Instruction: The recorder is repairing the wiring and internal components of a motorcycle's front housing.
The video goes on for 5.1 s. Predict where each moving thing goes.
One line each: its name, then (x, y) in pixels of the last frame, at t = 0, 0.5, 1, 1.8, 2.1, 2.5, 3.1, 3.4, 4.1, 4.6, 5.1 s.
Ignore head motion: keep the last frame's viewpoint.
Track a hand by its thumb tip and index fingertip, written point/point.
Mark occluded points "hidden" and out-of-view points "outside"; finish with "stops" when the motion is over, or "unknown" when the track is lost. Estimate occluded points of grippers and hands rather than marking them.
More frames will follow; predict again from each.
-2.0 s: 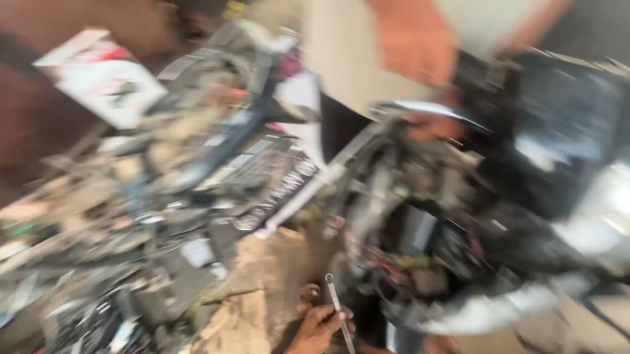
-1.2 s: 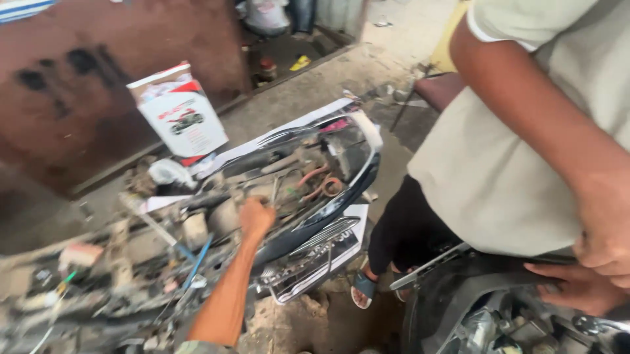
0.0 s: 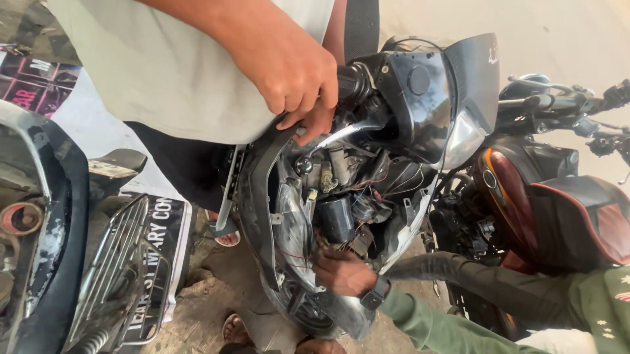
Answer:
red-handled pliers: hidden hidden (329, 337) (406, 341) outside outside outside outside outside outside outside
right hand: (331, 247)/(325, 244) (346, 250)/(345, 245) (345, 253)/(343, 245) (340, 257)/(335, 253) (346, 261)/(331, 254) (346, 266)/(338, 262) (349, 255)/(346, 253) (363, 243)/(350, 239) (341, 255)/(338, 256) (339, 256)/(335, 256) outside/(392, 352)

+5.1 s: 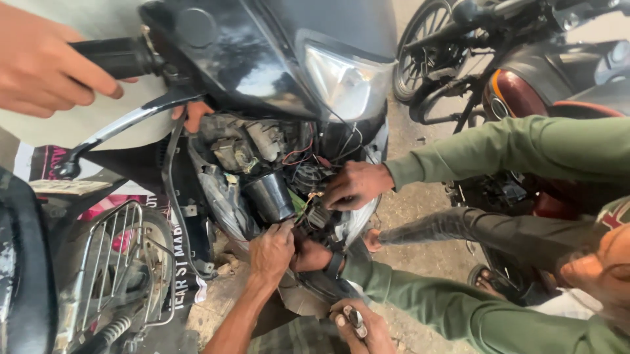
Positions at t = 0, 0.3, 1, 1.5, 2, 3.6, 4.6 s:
red-handled pliers: (355, 322) (360, 323) (365, 331) (364, 327) (355, 329) hidden (343, 308)
left hand: (288, 230)/(290, 222) (283, 239)/(284, 239) (274, 240)/(290, 221) (283, 234)/(276, 233) (270, 235)/(261, 233) (285, 252)/(281, 240) (274, 259)/(272, 246)
right hand: (339, 320)/(335, 311) (344, 321)/(342, 312) (350, 326)/(351, 315) (347, 321)/(349, 310) (342, 325)/(341, 314) unknown

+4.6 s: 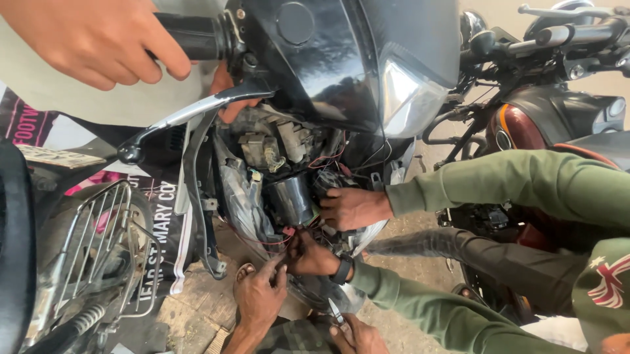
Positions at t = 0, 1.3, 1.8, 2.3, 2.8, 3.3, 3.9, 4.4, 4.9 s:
red-handled pliers: (341, 322) (338, 321) (324, 323) (311, 321) (327, 311) (333, 302) (361, 320) (347, 297) (353, 240)
left hand: (283, 267)/(281, 254) (282, 266)/(280, 255) (284, 264)/(282, 253) (287, 265)/(287, 254) (295, 268)/(294, 258) (302, 281)/(297, 268) (322, 233)/(319, 223) (335, 222)/(339, 215) (341, 212)/(342, 207)
right hand: (300, 227)/(303, 237) (296, 232)/(299, 238) (298, 232)/(303, 241) (303, 329)/(312, 318) (320, 320)/(329, 302) (335, 312)/(340, 299) (361, 332)/(359, 310) (344, 314)/(344, 292) (344, 261)/(351, 241)

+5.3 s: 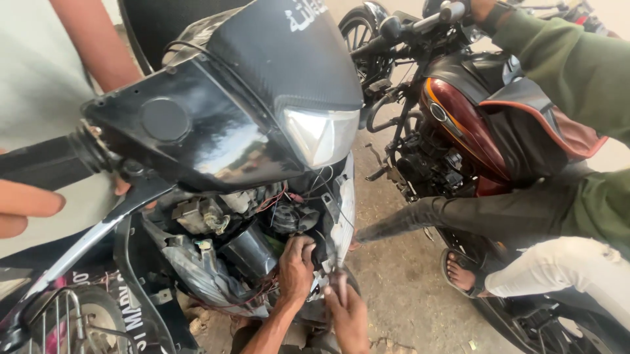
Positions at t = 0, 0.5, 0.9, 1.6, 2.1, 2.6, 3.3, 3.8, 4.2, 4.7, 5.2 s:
red-handled pliers: (337, 281) (331, 279) (328, 257) (319, 261) (321, 258) (313, 249) (316, 268) (318, 263) (317, 263) (317, 259) (319, 254)
left hand: (311, 243)/(310, 240) (304, 242)/(305, 237) (304, 243)/(306, 239) (304, 243)/(306, 238) (305, 242)/(306, 236) (298, 234)/(299, 226) (303, 242)/(304, 238) (302, 252)/(305, 236) (302, 253)/(304, 236) (300, 243)/(300, 237) (300, 243)/(300, 236)
right hand: (326, 292)/(331, 277) (336, 296)/(339, 271) (339, 287)/(339, 264) (327, 290)/(332, 256) (333, 278)/(331, 252) (325, 267)/(326, 239) (306, 284)/(317, 284) (309, 278)/(311, 282) (310, 272)/(313, 282) (319, 278)/(318, 259) (325, 273)/(323, 253)

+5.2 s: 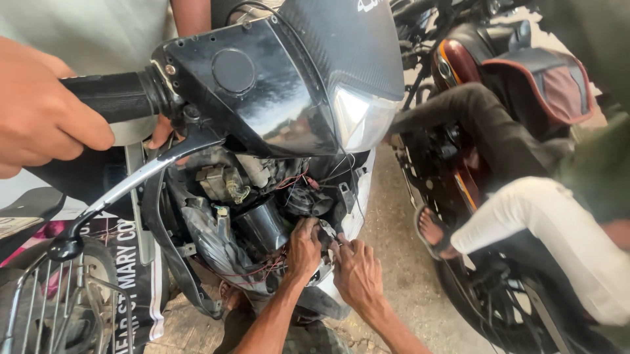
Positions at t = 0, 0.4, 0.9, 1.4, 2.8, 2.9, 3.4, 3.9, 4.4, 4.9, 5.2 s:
right hand: (338, 259)/(338, 240) (335, 258)/(338, 237) (328, 258)/(335, 241) (327, 257)/(335, 253) (324, 269)/(328, 271) (324, 272)/(328, 271) (346, 265)/(337, 239) (350, 255)/(341, 234) (334, 258)/(339, 236) (322, 254)/(322, 271) (320, 266)/(323, 275)

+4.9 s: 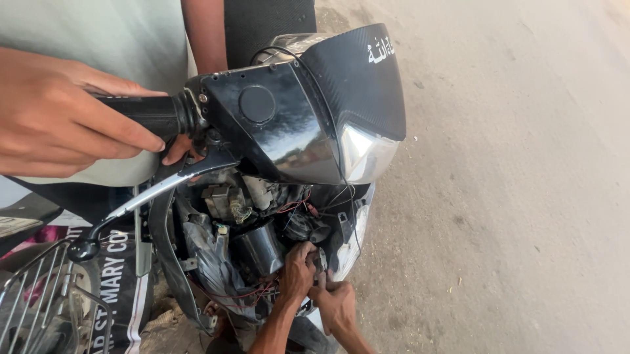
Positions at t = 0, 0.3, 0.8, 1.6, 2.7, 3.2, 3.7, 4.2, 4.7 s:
red-handled pliers: (323, 271) (322, 273) (324, 268) (364, 285) outside hidden hidden hidden hidden
left hand: (313, 253)/(313, 251) (312, 258)/(312, 252) (310, 258)/(315, 243) (316, 255)/(316, 253) outside outside outside (300, 280)/(296, 265) (312, 271)/(308, 266)
right hand: (317, 281)/(314, 299) (313, 293)/(314, 303) (313, 290)/(316, 302) (355, 292)/(353, 291) (305, 319)/(300, 311) unknown

